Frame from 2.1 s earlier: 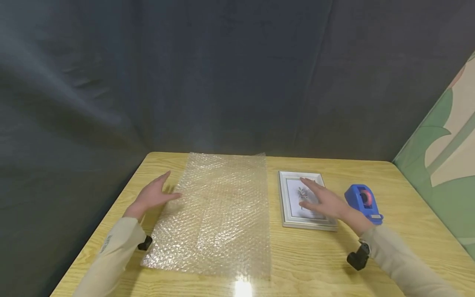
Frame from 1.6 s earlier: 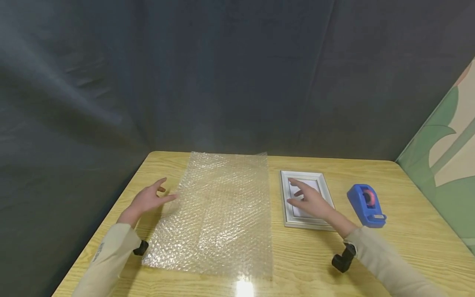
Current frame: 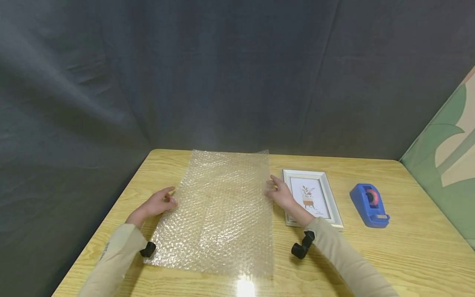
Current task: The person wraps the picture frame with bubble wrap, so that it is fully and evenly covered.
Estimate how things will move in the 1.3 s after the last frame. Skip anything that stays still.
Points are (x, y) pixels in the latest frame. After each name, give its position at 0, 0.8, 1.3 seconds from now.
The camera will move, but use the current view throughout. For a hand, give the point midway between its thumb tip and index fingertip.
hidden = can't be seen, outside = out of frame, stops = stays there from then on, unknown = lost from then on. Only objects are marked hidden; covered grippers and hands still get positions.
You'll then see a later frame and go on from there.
left hand: (181, 196) (183, 193) (173, 205)

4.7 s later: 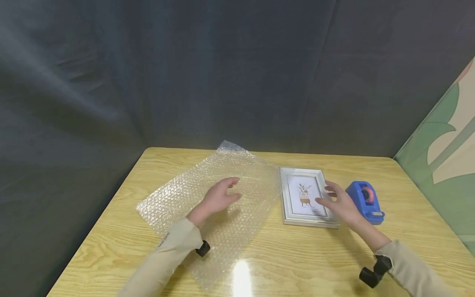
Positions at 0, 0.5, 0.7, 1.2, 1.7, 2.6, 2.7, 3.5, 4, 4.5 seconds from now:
white picture frame: (307, 196) (307, 196) (306, 196) (310, 200) (316, 209) (319, 215) (319, 215) (320, 215) (322, 208) (302, 198)
left hand: (245, 186) (282, 193) (286, 195) (290, 200) (302, 211) (305, 216) (304, 216) (303, 218) (305, 209) (284, 199)
right hand: (326, 190) (332, 196) (333, 197) (338, 203) (345, 212) (349, 217) (349, 217) (353, 217) (355, 209) (333, 198)

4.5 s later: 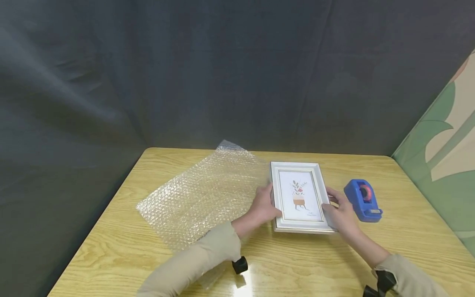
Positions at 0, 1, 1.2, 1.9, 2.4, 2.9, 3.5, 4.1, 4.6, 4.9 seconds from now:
white picture frame: (300, 196) (246, 189) (239, 188) (225, 191) stops
left hand: (283, 198) (228, 192) (223, 192) (210, 194) (209, 192) (211, 193) (210, 207) stops
right hand: (331, 196) (275, 187) (269, 187) (253, 192) (251, 190) (251, 192) (254, 206) (253, 204) (252, 203) (244, 216)

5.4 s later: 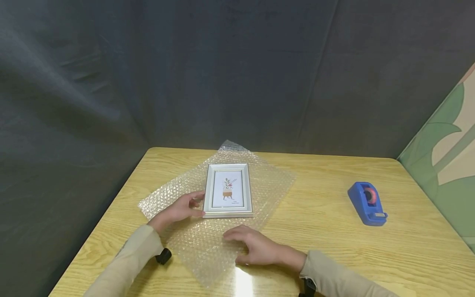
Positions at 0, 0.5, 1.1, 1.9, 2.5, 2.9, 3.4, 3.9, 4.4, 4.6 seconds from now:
clear bubble wrap sheet: (218, 207) (218, 204) (229, 214) (230, 208) stops
white picture frame: (228, 191) (228, 190) (239, 205) stops
left hand: (211, 202) (211, 203) (221, 217) (213, 188) (221, 194) (225, 202) (227, 206) stops
right hand: (234, 250) (232, 241) (244, 252) (245, 211) (248, 204) (245, 206) (244, 214) (246, 202) (254, 168) (257, 162)

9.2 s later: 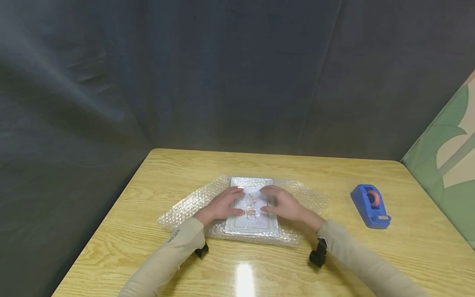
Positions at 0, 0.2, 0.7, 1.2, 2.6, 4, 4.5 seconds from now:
right hand: (266, 200) (285, 192) (327, 191) (329, 192) (284, 189) (256, 207) (256, 208)

